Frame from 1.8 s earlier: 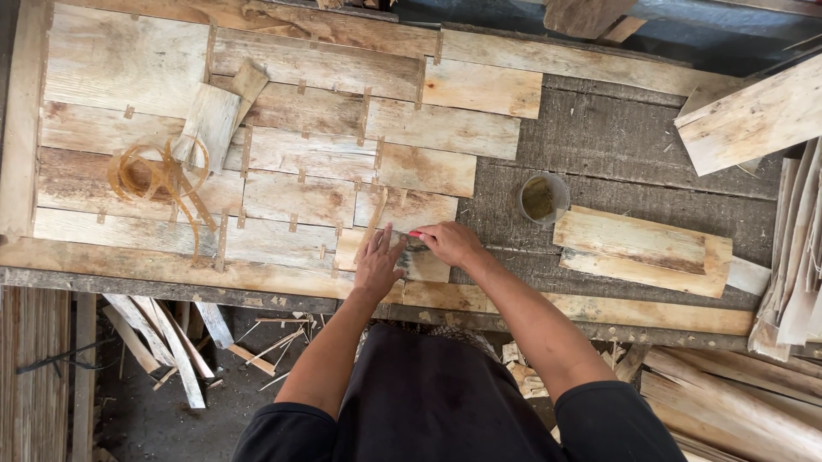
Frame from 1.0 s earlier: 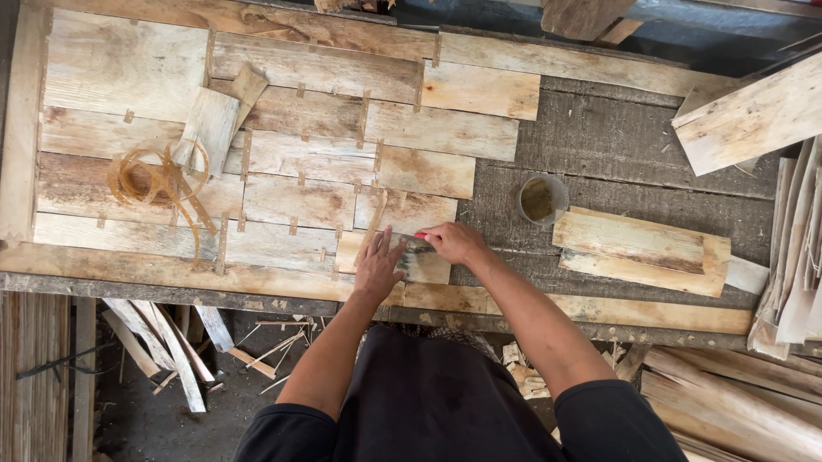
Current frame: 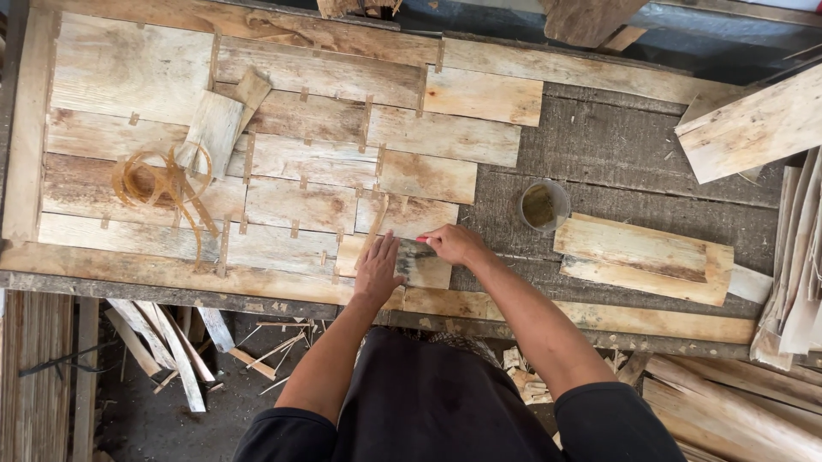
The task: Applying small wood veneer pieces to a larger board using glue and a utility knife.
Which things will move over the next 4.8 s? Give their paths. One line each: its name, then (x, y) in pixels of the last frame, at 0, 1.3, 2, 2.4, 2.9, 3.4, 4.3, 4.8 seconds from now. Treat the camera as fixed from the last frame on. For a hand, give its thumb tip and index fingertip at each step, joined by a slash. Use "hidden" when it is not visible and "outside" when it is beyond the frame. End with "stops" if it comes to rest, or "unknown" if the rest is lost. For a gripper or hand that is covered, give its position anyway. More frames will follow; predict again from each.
red utility knife: (424, 239) (427, 240) (429, 241) (431, 242) (436, 242) (442, 243) (454, 245) (462, 248)
right hand: (430, 241)/(422, 239) (435, 242)/(426, 240) (436, 244)/(430, 243) (436, 244)/(429, 243) (444, 245)/(436, 245) (448, 245)/(440, 245) (460, 248)/(456, 245) (468, 249)/(461, 244)

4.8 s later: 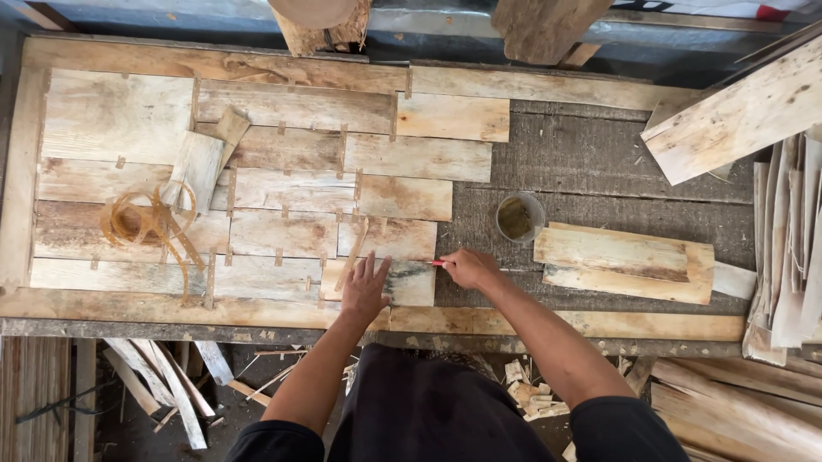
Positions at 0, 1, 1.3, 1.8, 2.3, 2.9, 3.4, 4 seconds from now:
red utility knife: (441, 263) (459, 262) (427, 256) (425, 256) (431, 254) (426, 255) (464, 253) (461, 258)
right hand: (446, 264)/(440, 259) (464, 262)/(460, 261) (432, 257)/(429, 260) (430, 259)/(425, 259) (436, 254)/(432, 255) (430, 254)/(427, 255) (476, 252)/(479, 259) (469, 256)/(473, 269)

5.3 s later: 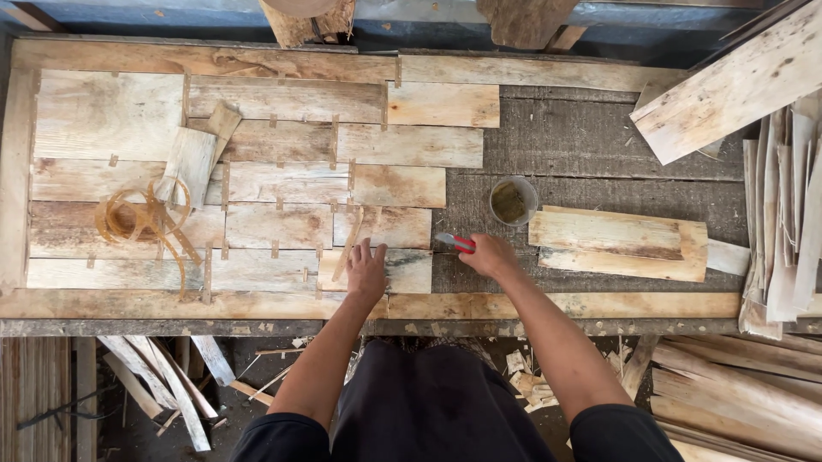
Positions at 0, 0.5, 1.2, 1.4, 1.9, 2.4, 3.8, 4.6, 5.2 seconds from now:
red utility knife: (464, 244) (441, 237) (438, 239) (445, 238) (442, 241) (438, 247) (437, 247) (447, 249) (439, 248)
left hand: (385, 282)/(382, 246) (380, 284)/(397, 248) (382, 283)/(396, 250) (383, 284)/(396, 248) (387, 280)/(402, 247) (391, 276)/(404, 244) stops
right hand: (460, 262)/(474, 259) (435, 247)/(442, 244) (437, 249)/(443, 243) (443, 246)/(449, 243) (443, 238)/(454, 247) (439, 244)/(446, 252) (435, 249)/(441, 245) (450, 248)/(457, 249) (438, 248)/(450, 249)

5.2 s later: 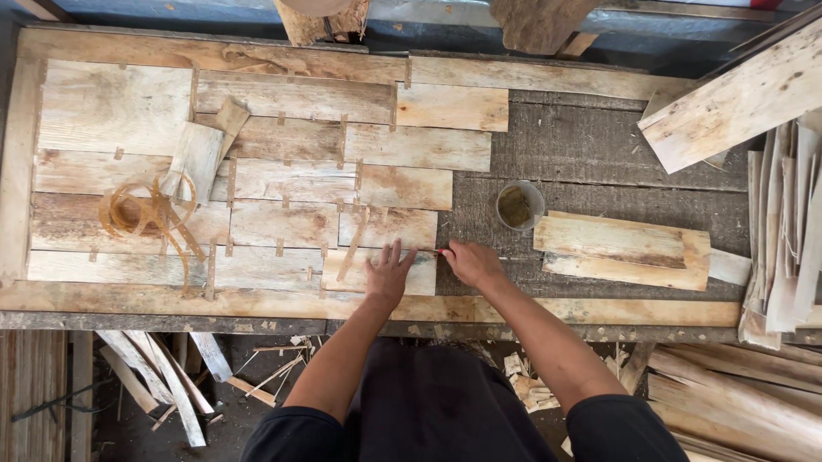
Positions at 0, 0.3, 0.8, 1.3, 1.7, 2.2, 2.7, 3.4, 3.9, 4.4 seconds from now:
red utility knife: (444, 252) (452, 251) (468, 255) (475, 256) (461, 252) (472, 248) (473, 251) (474, 256) (460, 248) (464, 283)
short brown tape strip: (353, 244) (353, 244) (353, 244) (353, 244) (353, 244) (353, 244) (355, 235) (361, 236) (452, 252) (507, 227)
left hand: (397, 279)/(414, 247) (397, 277)/(414, 247) (393, 279)/(415, 247) (393, 277)/(409, 246) (396, 280)/(407, 251) (404, 283)/(406, 254) (360, 261)/(345, 246) (352, 250)/(347, 250) (445, 260)/(439, 256) (490, 240)/(482, 250)
right hand: (444, 251)/(456, 253) (449, 251)/(462, 257) (466, 257)/(480, 261) (473, 258)/(490, 268) (464, 254)/(475, 264) (468, 257)/(477, 248) (463, 266)/(480, 254) (467, 272)/(480, 257) (453, 246)/(448, 247) (511, 222)/(507, 219)

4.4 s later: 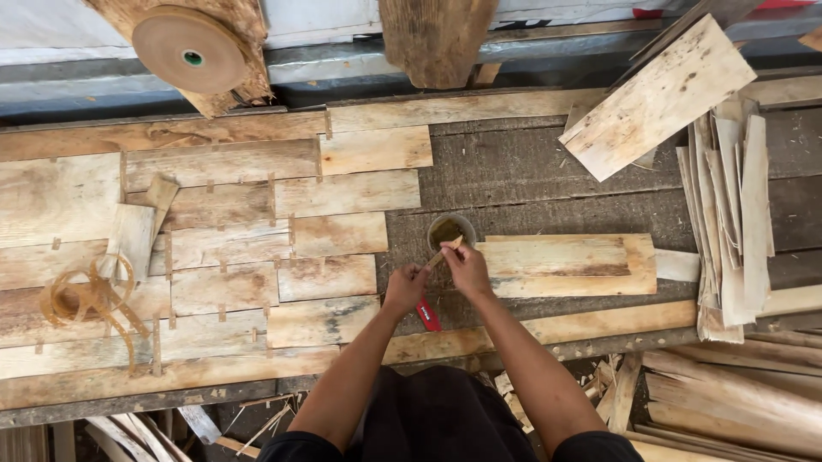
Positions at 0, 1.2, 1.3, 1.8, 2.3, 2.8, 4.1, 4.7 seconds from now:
short brown tape strip: (439, 255) (439, 253) (436, 253) (397, 228) (395, 222) (385, 219) (370, 192) (368, 185)
left hand: (429, 269)/(425, 278) (434, 269)/(425, 283) (428, 270)/(422, 282) (393, 248)/(397, 251) (387, 249)/(392, 252) (381, 247)/(385, 249) (379, 222)/(384, 228) (378, 216)/(383, 223)
right hand: (444, 249)/(441, 246) (441, 240)/(467, 222) (442, 239)/(469, 224) (441, 206)/(441, 206) (410, 199)/(412, 189) (399, 197)/(398, 197) (376, 175)/(381, 175) (371, 168)/(373, 170)

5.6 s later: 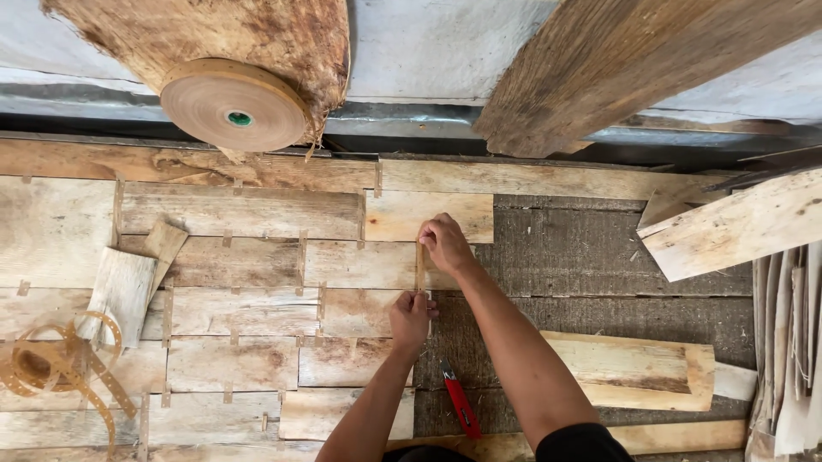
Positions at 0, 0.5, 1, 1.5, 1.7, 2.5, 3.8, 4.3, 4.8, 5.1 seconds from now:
short brown tape strip: (420, 267) (420, 268) (419, 268) (420, 267) (421, 267) (406, 247) (402, 214) (403, 213) (404, 214) (394, 214)
left hand: (423, 291)/(428, 299) (420, 290)/(427, 298) (421, 291)/(428, 298) (422, 291)/(428, 296) (423, 289)/(429, 296) (403, 265)/(404, 263) (410, 252)/(392, 228) (411, 252)/(394, 227) (410, 255)/(393, 229) (397, 247)/(389, 235)
right hand: (418, 240)/(421, 240) (418, 238)/(422, 239) (418, 236)/(428, 233) (415, 245)/(426, 229) (413, 251)/(427, 231) (410, 246)/(427, 225) (415, 241)/(433, 227) (417, 232)/(429, 222) (417, 241)/(430, 229) (428, 255)/(428, 237)

